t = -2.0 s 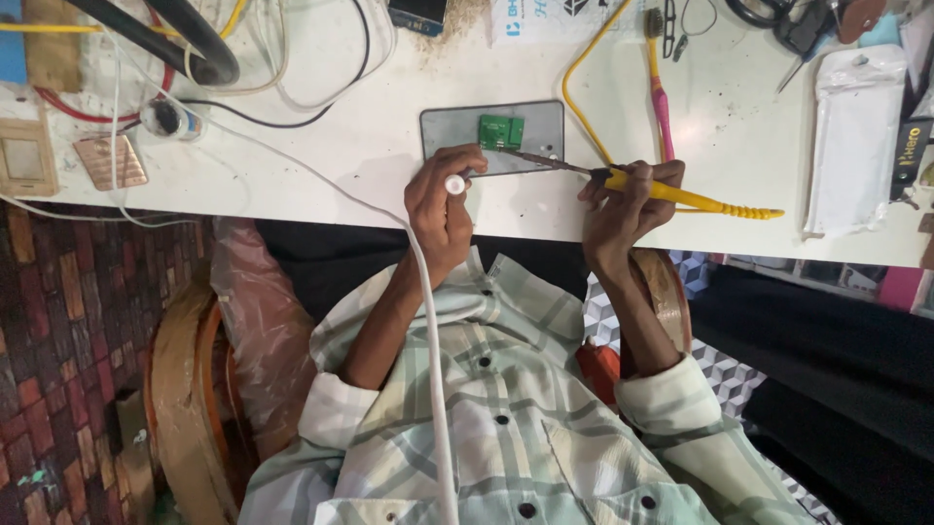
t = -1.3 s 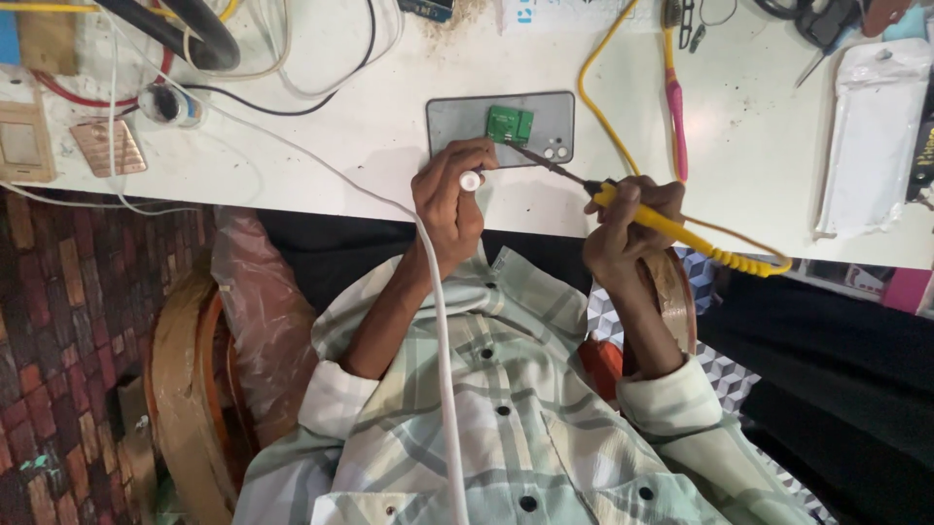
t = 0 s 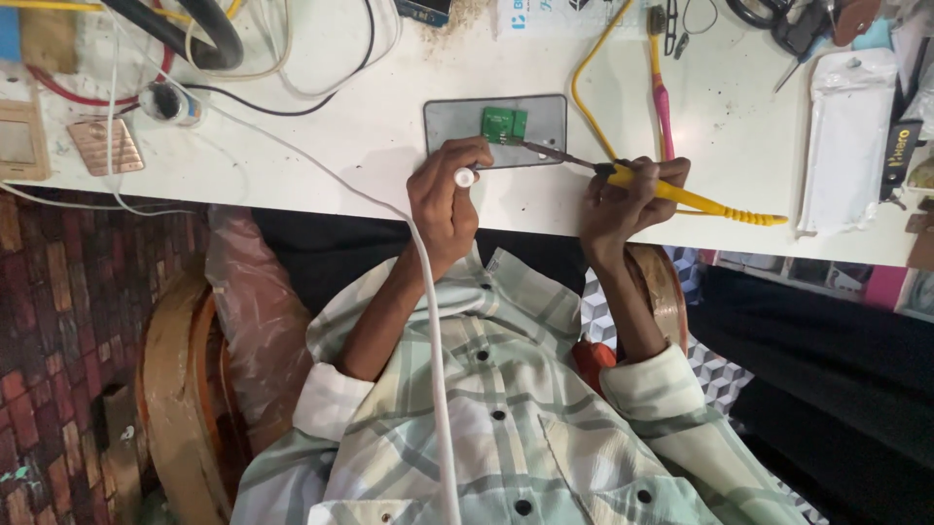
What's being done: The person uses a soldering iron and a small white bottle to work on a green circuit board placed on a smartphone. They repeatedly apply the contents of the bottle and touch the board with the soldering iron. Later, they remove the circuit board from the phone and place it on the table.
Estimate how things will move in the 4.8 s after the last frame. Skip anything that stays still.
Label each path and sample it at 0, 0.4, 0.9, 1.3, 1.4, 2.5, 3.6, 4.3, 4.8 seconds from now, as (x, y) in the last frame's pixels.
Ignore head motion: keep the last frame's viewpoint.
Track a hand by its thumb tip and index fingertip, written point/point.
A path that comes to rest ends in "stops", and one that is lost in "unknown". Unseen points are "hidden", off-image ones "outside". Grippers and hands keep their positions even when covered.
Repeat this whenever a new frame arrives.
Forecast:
yellow soldering iron: (642, 182) (640, 185) (640, 185) (641, 182) (640, 185) (598, 207) (645, 188) stops
small screwdriver with white cap: (466, 175) (466, 174) (467, 176) (463, 172) (466, 175) (452, 173) (443, 162) stops
right hand: (654, 160)/(641, 170) (651, 167)/(638, 173) (654, 166)/(641, 172) (657, 165)/(644, 173) (653, 164)/(642, 171) (581, 170)/(588, 160) (664, 170)/(647, 177) (653, 164)/(641, 176) (652, 166)/(641, 177)

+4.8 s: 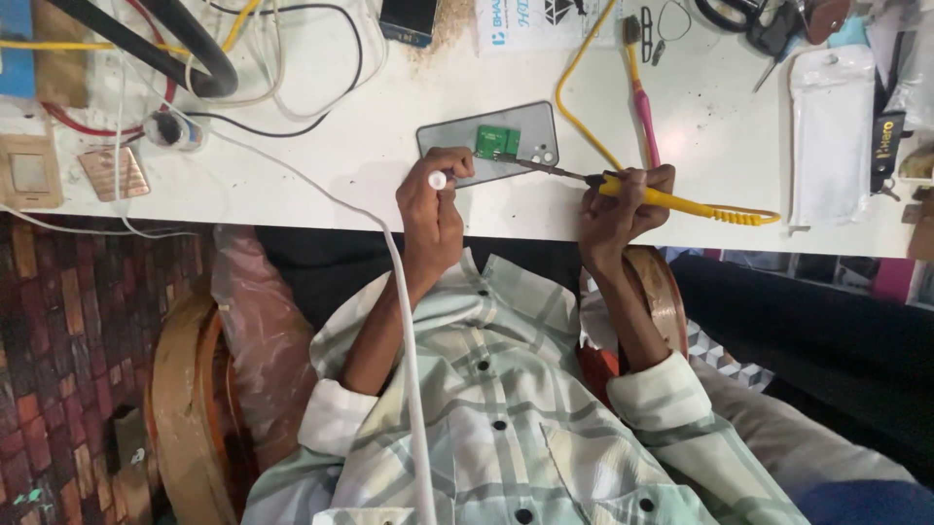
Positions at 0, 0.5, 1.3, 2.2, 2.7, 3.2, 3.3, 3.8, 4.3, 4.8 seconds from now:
yellow soldering iron: (633, 191) (632, 191) (631, 191) (612, 206) (618, 200) (625, 195) (626, 196) (617, 207) (632, 181) (629, 176)
small screwdriver with white cap: (441, 178) (443, 176) (441, 176) (447, 177) (450, 176) (448, 171) (446, 166) (454, 141) (444, 118) (432, 136)
small green circuit board: (498, 141) (498, 141) (498, 141) (493, 140) (496, 138) (503, 131) (503, 131) (509, 122) (521, 91) (514, 97)
grey smartphone: (487, 144) (487, 144) (487, 144) (487, 144) (487, 144) (487, 144) (487, 144) (498, 122) (511, 100) (511, 100)
left hand: (450, 172)/(461, 169) (450, 166)/(462, 162) (450, 166)/(462, 163) (457, 175)/(464, 167) (454, 172)/(465, 163) (455, 168)/(465, 157) (449, 168)/(464, 156) (448, 153)/(471, 144) (446, 127)/(474, 112) (438, 136)/(461, 127)
right hand: (642, 172)/(633, 183) (640, 171)/(632, 182) (637, 171)/(629, 181) (608, 180)/(607, 187) (618, 169)/(611, 192) (623, 164)/(618, 188) (621, 166)/(617, 190) (607, 174)/(608, 200) (624, 145)/(619, 177) (609, 144)/(609, 159)

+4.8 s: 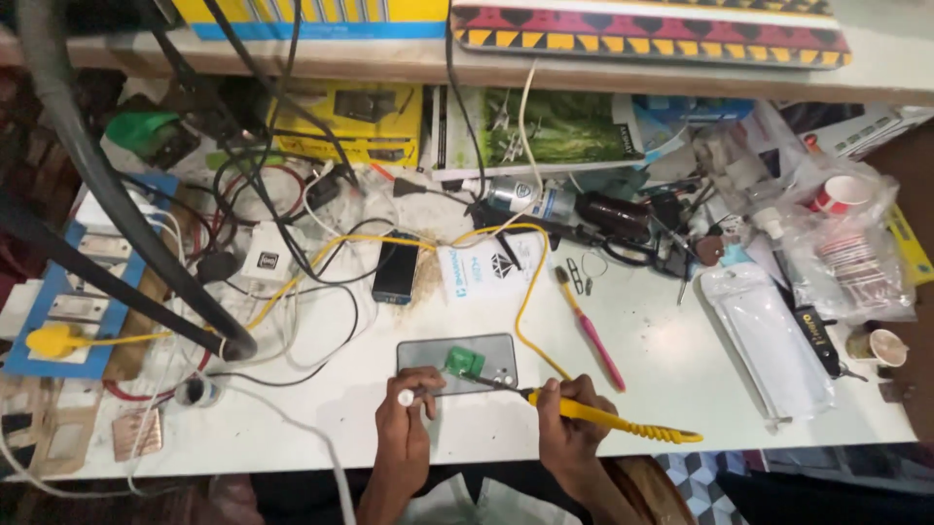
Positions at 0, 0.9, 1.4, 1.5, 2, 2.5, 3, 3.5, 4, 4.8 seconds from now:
yellow soldering iron: (572, 408) (587, 410) (582, 402) (577, 401) (582, 407) (579, 405) (572, 421) (567, 414) (590, 394) (576, 404)
small screwdriver with white cap: (410, 395) (392, 413) (413, 402) (415, 401) (423, 406) (429, 410) (428, 412) (431, 417) (424, 412) (431, 420)
left hand: (415, 395)/(432, 386) (410, 403)/(419, 393) (417, 399)/(433, 379) (421, 399)/(435, 380) (427, 402)/(442, 381) (430, 403)/(448, 381) (428, 407)/(448, 384) (428, 411)/(444, 397) (429, 399)/(446, 392) (435, 410)/(449, 400)
right hand: (548, 384)/(553, 396) (582, 390)/(578, 401) (573, 379)/(571, 392) (565, 380)/(566, 393) (574, 387)/(573, 397) (571, 385)/(568, 394) (551, 395)/(557, 414) (541, 390)/(551, 407) (585, 377)/(577, 385) (566, 386)/(562, 398)

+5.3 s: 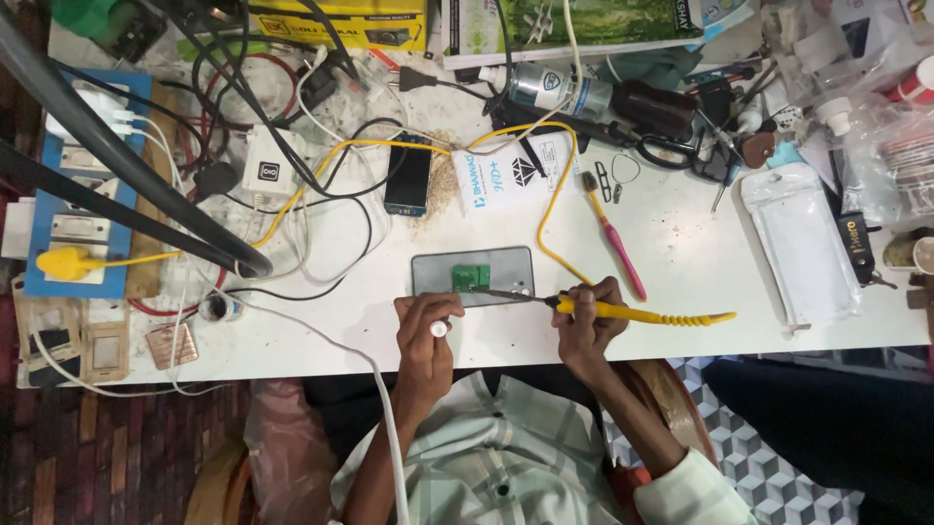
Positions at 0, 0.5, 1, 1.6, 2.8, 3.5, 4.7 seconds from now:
small screwdriver with white cap: (439, 327) (434, 323) (422, 303) stops
left hand: (442, 312)/(458, 308) (445, 314)/(456, 307) (426, 300)/(444, 296) (422, 299)/(441, 288) stops

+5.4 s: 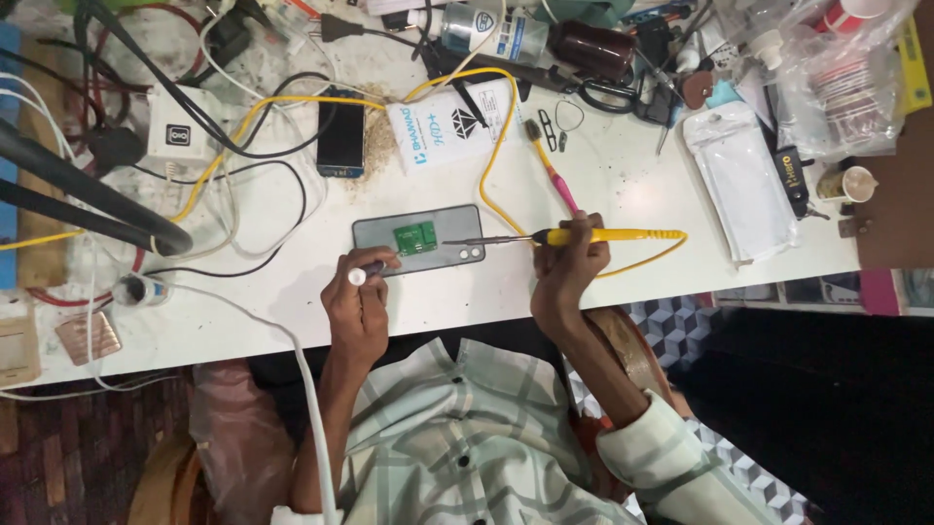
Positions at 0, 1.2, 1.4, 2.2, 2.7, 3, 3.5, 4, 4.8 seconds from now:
yellow soldering iron: (572, 235) (572, 242) (558, 254) (549, 259) (535, 276) (531, 278) (530, 284) (535, 281) (556, 286)
small screwdriver with white cap: (365, 273) (356, 273) (358, 276) (366, 282) (367, 279) (365, 275) (371, 269) (377, 276) (326, 278)
small green circuit board: (416, 238) (416, 238) (416, 238) (416, 238) (416, 238) (416, 238) (416, 238) (425, 243) (396, 246)
left hand: (368, 275)/(391, 255) (364, 269)/(385, 258) (365, 270)/(386, 258) (373, 275)/(395, 258) (370, 277)/(393, 260) (368, 273)/(393, 258) (372, 267)/(390, 257) (378, 266)/(391, 254) (340, 276)/(349, 255)
right hand: (582, 213)/(571, 235) (584, 222)/(567, 238) (555, 234)/(544, 246) (543, 241)/(538, 253) (520, 257)/(521, 269) (515, 256)/(520, 275) (514, 259)/(521, 278) (517, 255)/(523, 276) (549, 283)/(552, 267)

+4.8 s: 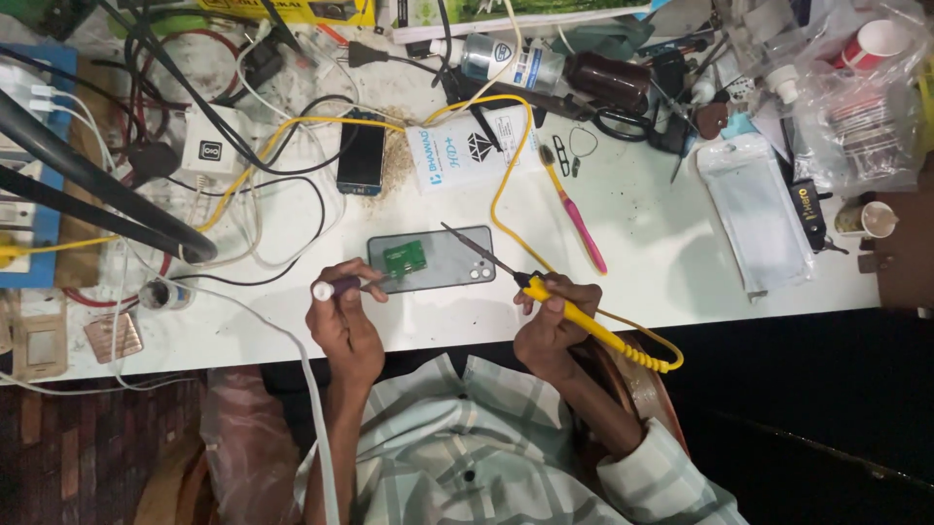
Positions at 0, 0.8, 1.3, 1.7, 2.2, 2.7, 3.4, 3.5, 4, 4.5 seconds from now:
yellow soldering iron: (560, 305) (559, 310) (600, 300) (595, 275) (546, 296) (573, 308) (566, 294) (565, 293) (581, 283) (583, 276)
small screwdriver with white cap: (336, 287) (339, 322) (360, 314) (442, 274) (389, 265) (339, 256) hidden hidden hidden hidden
small green circuit board: (403, 258) (373, 255) (393, 265) (432, 266) (446, 282) stops
left hand: (350, 285)/(359, 266) (354, 301)/(351, 287) (378, 301)/(383, 288) (430, 282)/(448, 259) (369, 307)/(391, 281) (367, 300)/(365, 248) (387, 283)/(360, 235) (374, 259)/(354, 227) (384, 281)/(351, 239) (368, 255)/(352, 241)
right hand: (553, 301)/(557, 286) (561, 305)/(556, 293) (609, 286)/(601, 286) (593, 262)/(588, 267) (521, 274)/(523, 285) (549, 273)/(556, 293) (549, 267)/(554, 289) (547, 267)/(552, 289) (562, 256)/(562, 276) (567, 252)/(566, 271)

